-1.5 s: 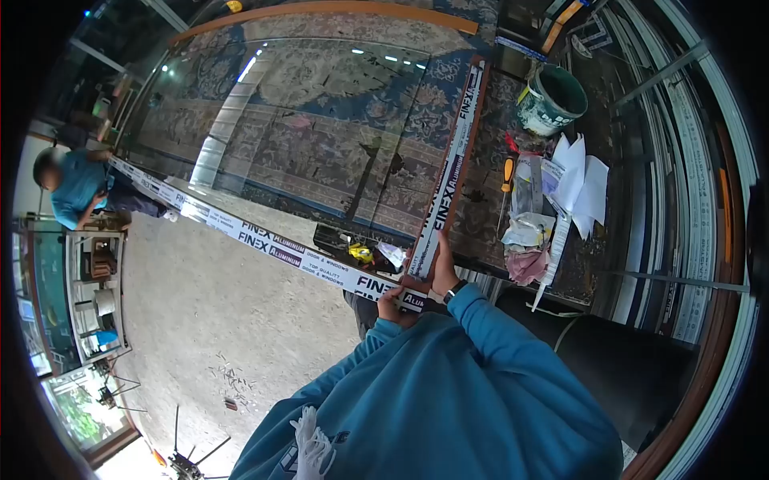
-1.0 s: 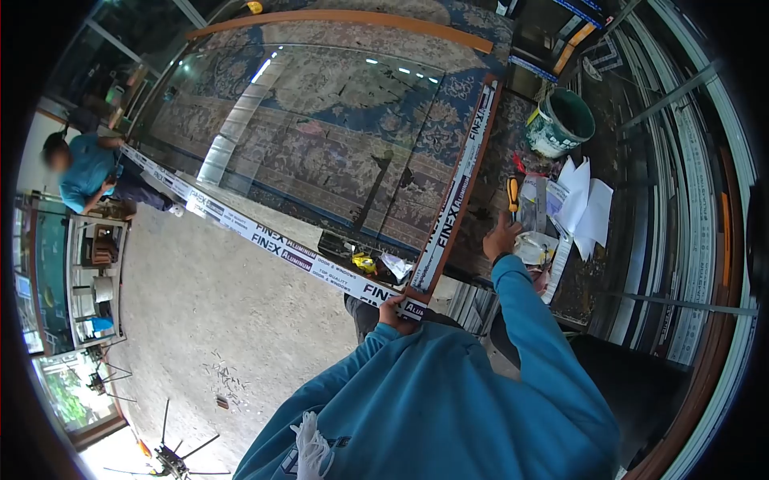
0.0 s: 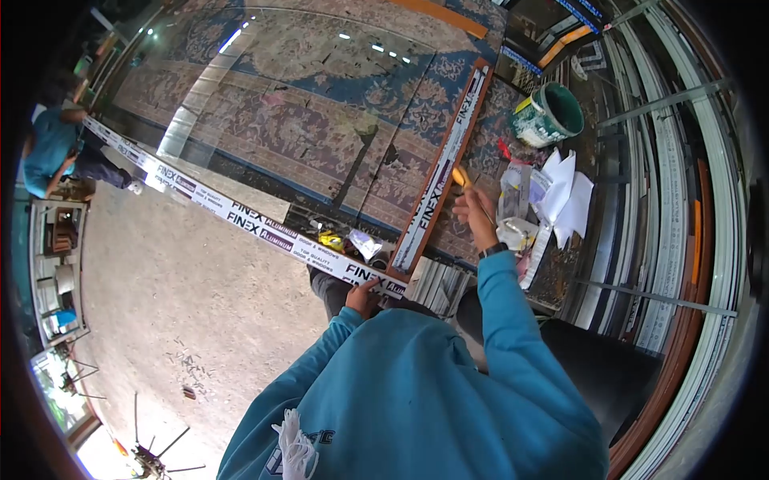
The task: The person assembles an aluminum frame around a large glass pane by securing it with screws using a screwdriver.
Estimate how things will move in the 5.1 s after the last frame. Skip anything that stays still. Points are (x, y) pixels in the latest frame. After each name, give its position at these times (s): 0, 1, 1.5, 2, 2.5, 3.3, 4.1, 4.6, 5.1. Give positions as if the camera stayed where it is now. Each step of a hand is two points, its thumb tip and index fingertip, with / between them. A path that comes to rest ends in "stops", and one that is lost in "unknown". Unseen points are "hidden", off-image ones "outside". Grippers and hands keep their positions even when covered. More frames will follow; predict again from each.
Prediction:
orange-handled screwdriver: (467, 187) (356, 355) (355, 356) (384, 344) (409, 325) (419, 359) (402, 357) (405, 373) (400, 366)
brown aluminum frame with FINEX tape: (421, 222) (435, 223) (433, 241) (436, 229) (436, 233) (448, 246) (440, 242) stops
left hand: (380, 298)/(375, 289) (374, 301)/(423, 285) (385, 299)/(411, 293) (386, 294)/(422, 281) (415, 273)/(402, 256) (409, 290)/(431, 281) (399, 294)/(425, 291) (401, 300)/(428, 292) (398, 311)/(419, 306)
right hand: (471, 189)/(462, 191) (335, 355)/(344, 352) (337, 348)/(341, 344) (370, 324)/(364, 322) (391, 299)/(392, 298) (385, 331)/(386, 327) (367, 324)/(376, 322) (368, 339)/(374, 349) (369, 349)/(376, 355)

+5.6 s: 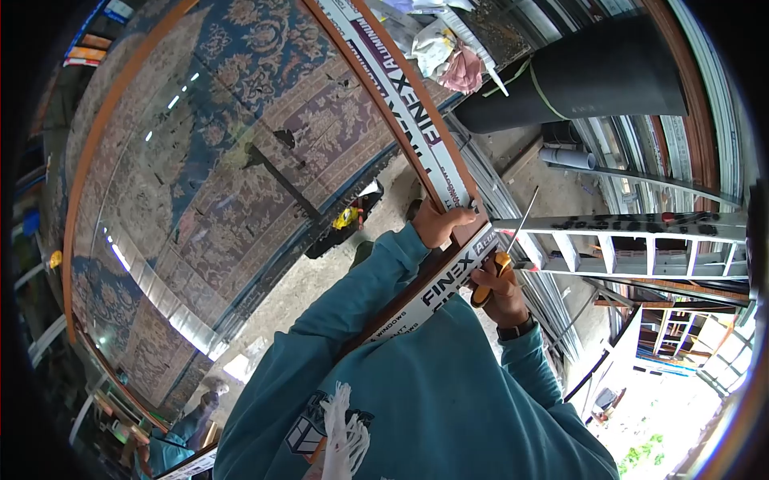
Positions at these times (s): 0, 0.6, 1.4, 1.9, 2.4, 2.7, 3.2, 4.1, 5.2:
orange-handled screwdriver: (503, 256) (515, 263) (507, 257) (507, 263) (507, 268) (514, 283) (493, 319) (509, 314) (492, 314)
brown aluminum frame with FINEX tape: (421, 132) (410, 138) (406, 132) (419, 142) (432, 155) (434, 159) (434, 169) (422, 159) (413, 156)
left hand: (470, 212)/(472, 199) (466, 207)/(478, 198) (471, 239)/(481, 191) (478, 242)/(482, 203) (478, 255)/(488, 208) (475, 258)/(483, 212) (466, 253)/(478, 214) (465, 251)/(474, 209) (462, 250)/(470, 212)
right hand: (476, 275)/(474, 253) (484, 282)/(499, 275) (476, 276)/(495, 273) (472, 284)/(487, 281) (478, 286)/(484, 276) (509, 287)/(488, 291) (492, 331)/(498, 315) (523, 330)/(521, 323) (517, 332)/(495, 335)

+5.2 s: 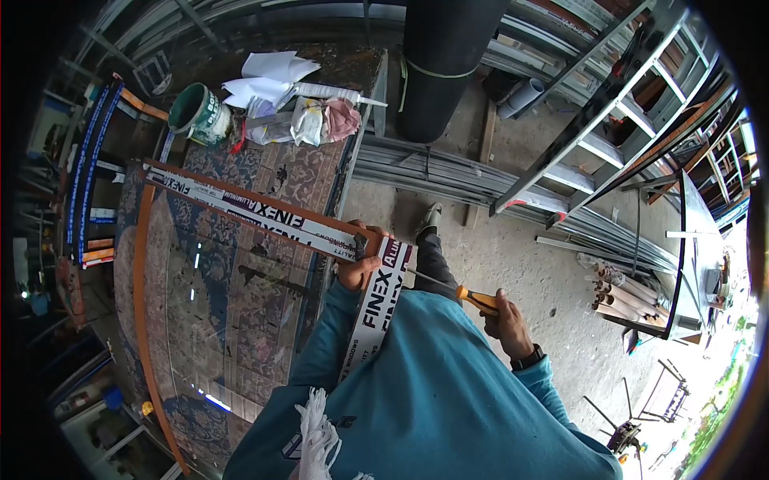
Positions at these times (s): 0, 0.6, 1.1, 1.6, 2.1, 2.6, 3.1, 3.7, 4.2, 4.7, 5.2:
orange-handled screwdriver: (463, 293) (461, 287) (464, 285) (462, 282) (461, 283) (456, 292) (457, 288) (459, 286) (457, 283) stops
right hand: (497, 295)/(483, 310) (507, 284)/(483, 300) (501, 288)/(485, 301) (505, 278)/(485, 293) (500, 281)/(483, 293) (493, 298)/(476, 308) (503, 285)/(475, 302) (495, 286)/(478, 299) (516, 274)/(483, 292) (492, 277)/(469, 292) (492, 277)/(470, 291)

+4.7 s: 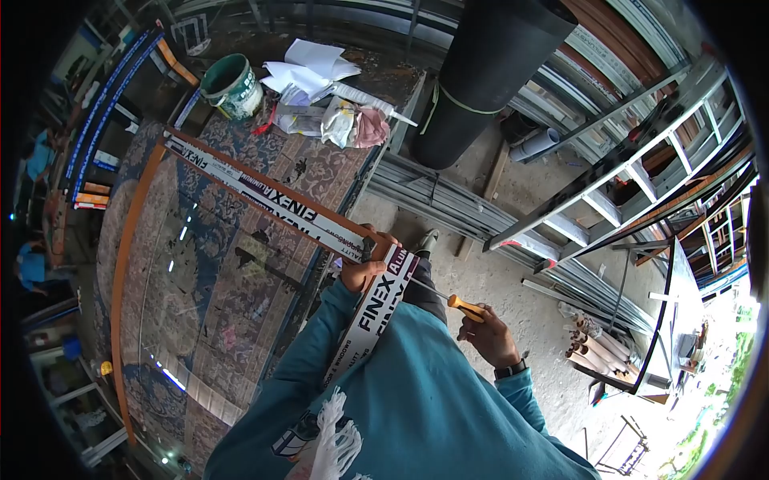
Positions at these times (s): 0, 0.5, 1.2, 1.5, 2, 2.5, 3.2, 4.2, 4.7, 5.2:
right hand: (490, 305)/(466, 316) (490, 305)/(466, 315) (493, 301)/(472, 314) (484, 306)/(465, 315) (482, 309)/(464, 323) (486, 323)/(480, 314) (479, 319)/(464, 327) (484, 308)/(462, 320) (484, 306)/(458, 316) (478, 306)/(450, 316)

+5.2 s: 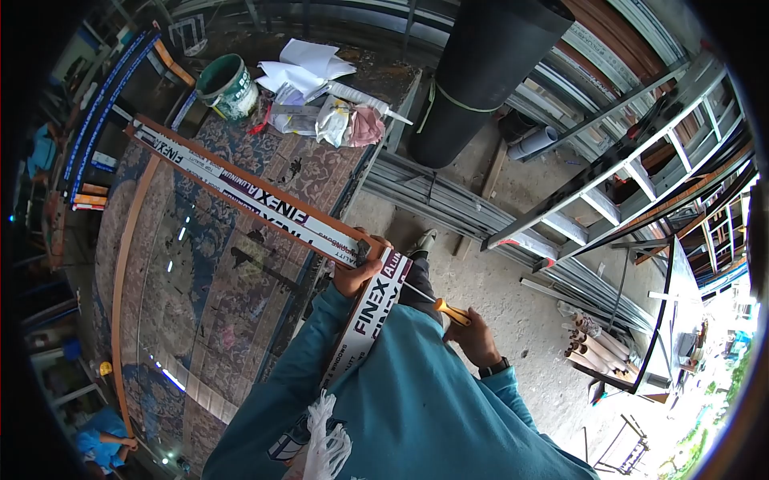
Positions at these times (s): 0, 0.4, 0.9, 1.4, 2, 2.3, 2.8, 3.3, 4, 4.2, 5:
left hand: (379, 265)/(368, 236) (378, 269)/(366, 240) (373, 271)/(364, 239) (378, 270)/(366, 238) (373, 267)/(367, 236) (370, 262)/(366, 232) (326, 235)/(345, 226) (345, 229)/(351, 218) (350, 243)/(351, 221) (363, 251)/(364, 225) (364, 253)/(361, 226)
right hand: (474, 306)/(445, 316) (478, 305)/(450, 313) (468, 324)/(457, 329) (483, 319)/(459, 325) (476, 328)/(474, 321) (466, 334)/(477, 314) (464, 324)/(472, 306) (482, 301)/(471, 309) (461, 334)/(467, 316) (474, 326)/(474, 315) (489, 306)/(460, 313)

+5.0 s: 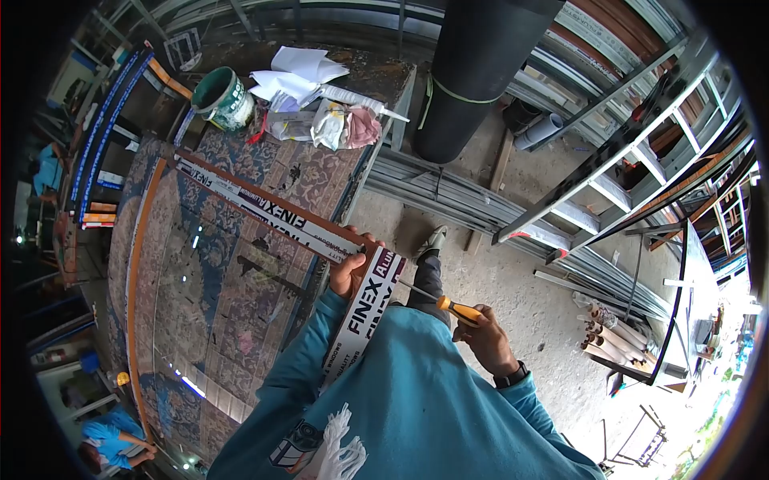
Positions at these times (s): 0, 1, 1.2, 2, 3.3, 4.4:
orange-handled screwdriver: (445, 302) (484, 286) (509, 259) (417, 303) (430, 273) (307, 161)
left hand: (361, 257)/(357, 230) (358, 255)/(352, 230) (350, 252)/(350, 231) (348, 246)/(344, 226) (366, 248)/(361, 235) (365, 244)/(340, 230)
right hand: (492, 306)/(463, 313) (522, 298)/(513, 293) (540, 264)/(543, 255) (386, 267)/(383, 244) (391, 236)/(386, 229) (311, 156)/(307, 163)

